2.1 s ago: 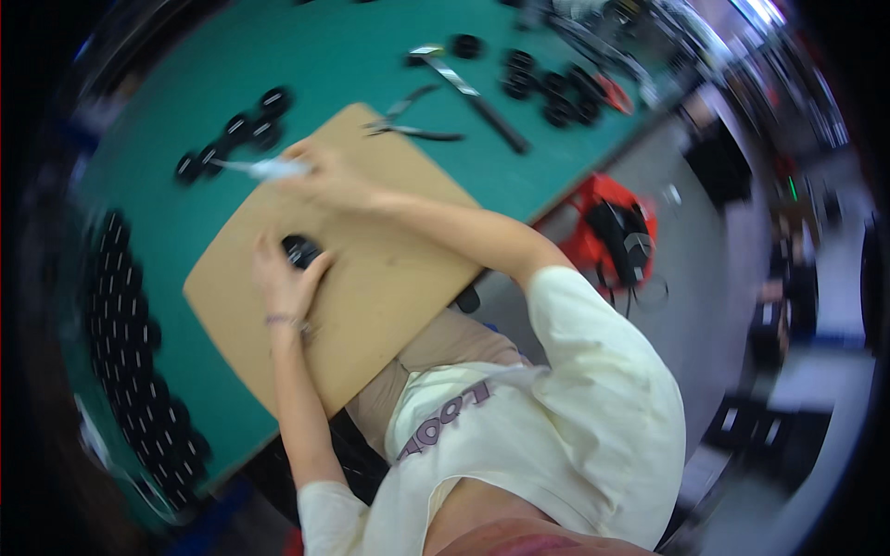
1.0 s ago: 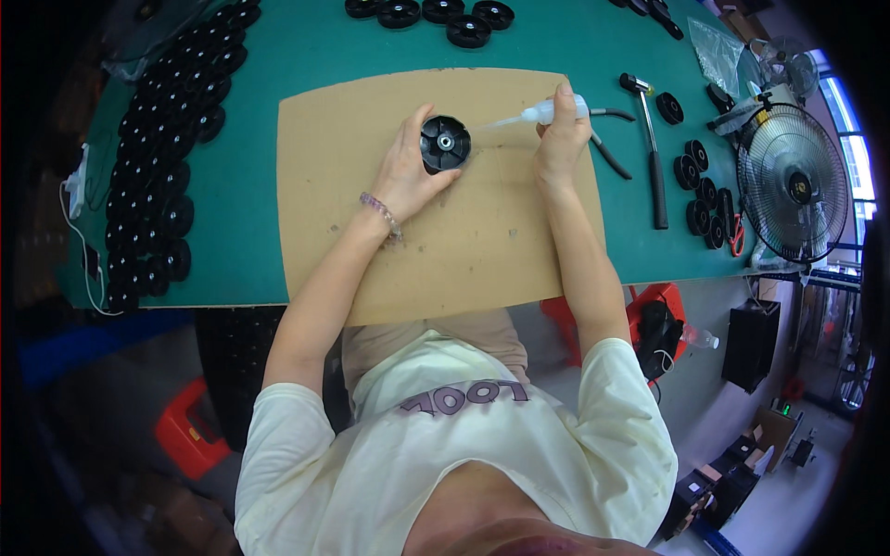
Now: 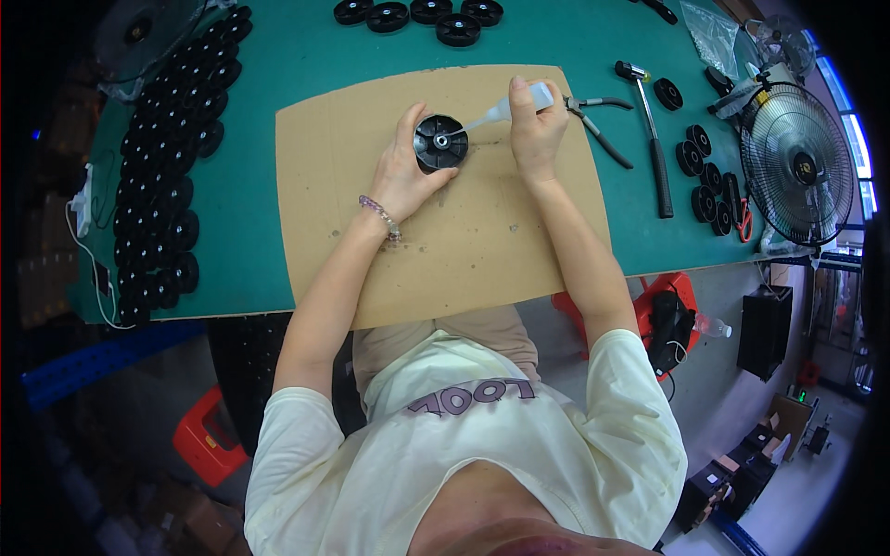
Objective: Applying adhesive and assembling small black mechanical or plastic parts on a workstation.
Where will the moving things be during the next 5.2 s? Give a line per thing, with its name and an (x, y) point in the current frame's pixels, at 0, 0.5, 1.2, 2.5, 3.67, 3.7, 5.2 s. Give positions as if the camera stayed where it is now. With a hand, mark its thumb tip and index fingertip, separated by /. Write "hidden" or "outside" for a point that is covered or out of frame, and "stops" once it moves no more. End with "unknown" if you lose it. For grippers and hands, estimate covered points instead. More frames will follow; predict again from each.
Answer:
white squeeze glue bottle: (521, 103) (507, 129) (520, 110) (522, 95) (541, 111) (543, 109) (528, 112)
black plastic wheel: (441, 142) hidden hidden (433, 131) (432, 148) (433, 143) (200, 178)
black plastic wheel: (352, 10) (352, 10) (352, 10) (352, 10) (352, 10) (352, 10) (406, 109)
right hand: (513, 80)/(516, 96) (483, 112)/(502, 114) (508, 87)/(514, 104) (523, 74)/(523, 88) (547, 78)/(539, 105) (548, 79)/(541, 106) (533, 81)/(519, 104)

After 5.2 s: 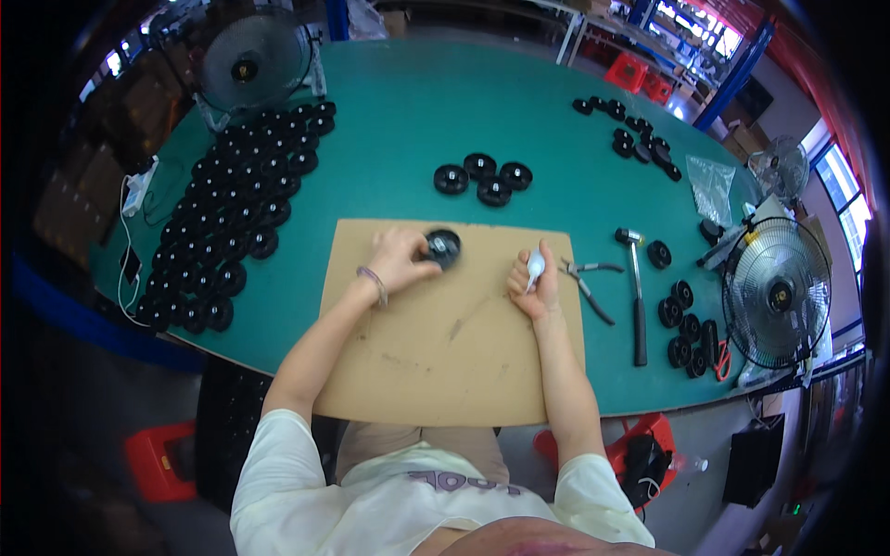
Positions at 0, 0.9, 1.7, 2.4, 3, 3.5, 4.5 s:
white squeeze glue bottle: (535, 267) (533, 264) (527, 265) (519, 279) (527, 271) (531, 267) (550, 268)
black plastic wheel: (441, 247) (460, 286) (459, 285) (459, 284) (458, 284) (459, 283) (441, 289)
left hand: (435, 269)/(419, 250) (465, 310)/(450, 259) (465, 309)/(449, 259) (465, 309)/(448, 258) (465, 309)/(448, 258) (464, 308)/(448, 259) (446, 310)/(430, 260)
right hand: (544, 241)/(529, 260) (537, 242)/(530, 259) (528, 245)/(525, 262) (508, 261)/(515, 272) (525, 251)/(525, 268) (531, 246)/(528, 263) (564, 246)/(555, 261)

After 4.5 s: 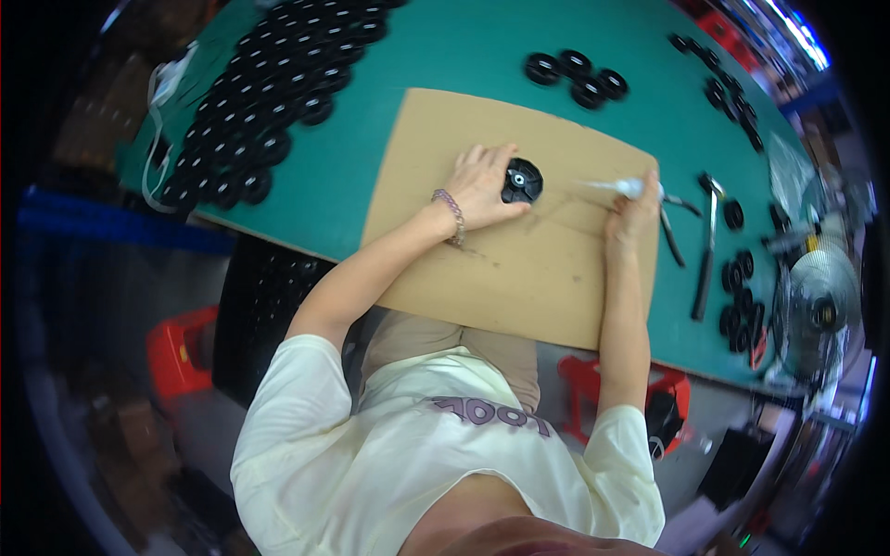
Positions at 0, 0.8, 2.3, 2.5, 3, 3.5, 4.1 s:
white squeeze glue bottle: (633, 188) (620, 184) (617, 180) (616, 179) (605, 189) (610, 184) (616, 182)
black plastic wheel: (519, 181) (306, 144) stops
black plastic wheel: (542, 68) (542, 68) (540, 183) stops
left hand: (517, 207)/(507, 148) (509, 90)/(502, 58) (539, 214)/(530, 149) stops
right hand: (652, 169)/(640, 182) (640, 163)/(626, 176) (625, 158)/(614, 174) (625, 157)/(613, 173) (601, 167)/(601, 181) (612, 161)/(605, 179) (622, 159)/(612, 177)

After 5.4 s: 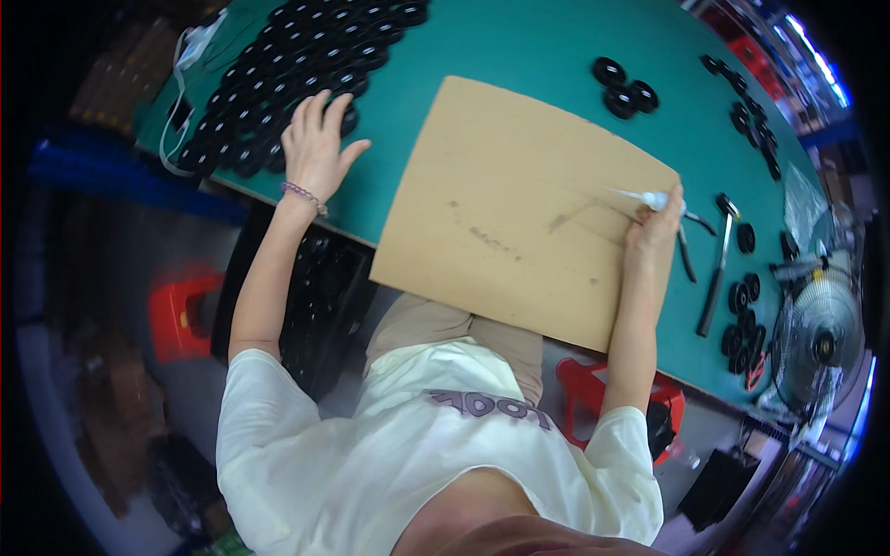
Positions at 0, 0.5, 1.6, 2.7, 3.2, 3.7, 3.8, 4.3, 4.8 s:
white squeeze glue bottle: (658, 202) (649, 201) (639, 193) (634, 187) (634, 190) (631, 192) (631, 193) (636, 194) (644, 199)
black plastic wheel: (608, 71) (599, 70) (562, 187) (566, 187) (568, 186) (567, 186) (568, 186) (568, 187) (531, 142)
left hand: (363, 142)/(346, 97) (578, 87)/(590, 65) (556, 217)/(554, 152) (553, 214)/(556, 151) (553, 212)/(556, 151) (553, 212)/(555, 151) (552, 213)/(555, 150) (553, 214)/(556, 152) (529, 161)/(517, 104)
right hand: (677, 185)/(663, 193) (670, 182)/(651, 196) (651, 174)/(636, 187) (644, 167)/(630, 184) (643, 170)/(629, 184) (638, 170)/(627, 187) (637, 171)/(626, 187) (644, 173)/(633, 190) (666, 182)/(650, 194)

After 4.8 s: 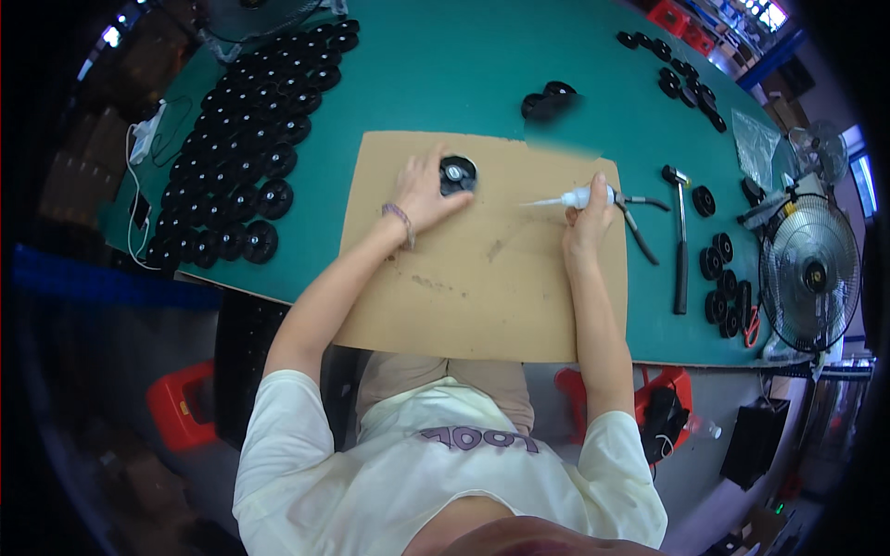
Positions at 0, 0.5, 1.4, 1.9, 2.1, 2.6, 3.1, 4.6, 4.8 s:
black plastic wheel: (455, 175) (383, 67) (372, 25) stops
black plastic wheel: (540, 107) (540, 107) (540, 107) (497, 194) stops
left hand: (464, 191)/(440, 139) (422, 99)/(400, 83) (504, 93)/(504, 74) (495, 224)/(484, 188) (499, 223)/(487, 169) stops
right hand: (602, 174)/(590, 189) (614, 177)/(601, 191) (613, 188)/(602, 198) (611, 174)/(598, 189) (602, 172)/(588, 189) (593, 168)/(579, 187) (584, 165)/(574, 185) stops

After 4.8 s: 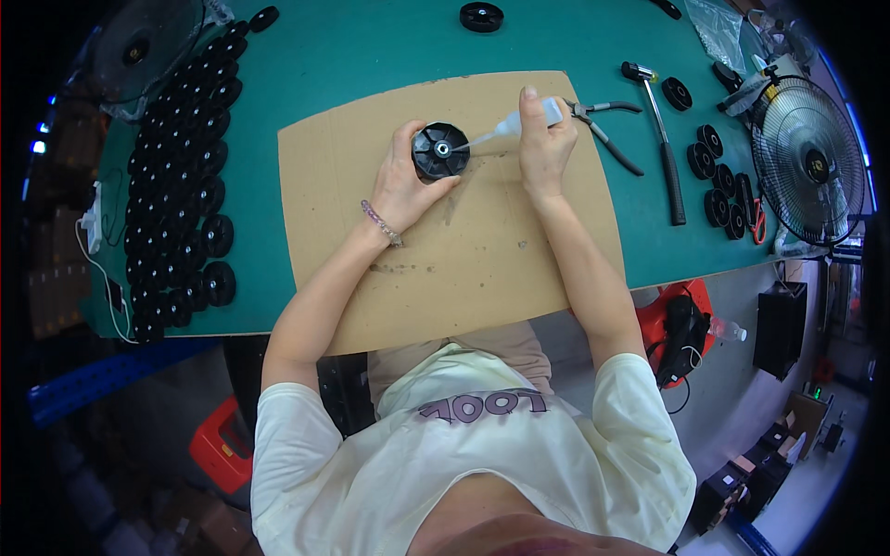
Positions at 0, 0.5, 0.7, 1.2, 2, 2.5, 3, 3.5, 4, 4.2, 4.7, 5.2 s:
white squeeze glue bottle: (528, 118) (534, 121) (525, 119) (541, 122) (547, 125) (548, 119) (550, 110) (522, 117) (512, 120) stops
black plastic wheel: (441, 150) (442, 155) (439, 153) (298, 90) (255, 38) stops
black plastic wheel: (481, 17) (481, 17) (481, 17) (481, 17) (481, 17) (519, 27) (439, 140) (427, 164) (430, 163) (430, 162) (429, 162) hidden
left hand: (453, 178)/(422, 121) (455, 181)/(424, 123) (454, 180)/(421, 124) (316, 94)/(279, 76) (399, 23)/(390, 1) (514, 65)/(508, 31) (436, 170)/(409, 139) (447, 189)/(409, 128) stops
right hand: (528, 88)/(525, 115) (534, 92)/(530, 116) (526, 90)/(524, 114) (554, 93)/(545, 112) (565, 101)/(556, 122) (563, 97)/(552, 113) (563, 84)/(549, 100) (532, 90)/(521, 112) (513, 92)/(507, 115) stops

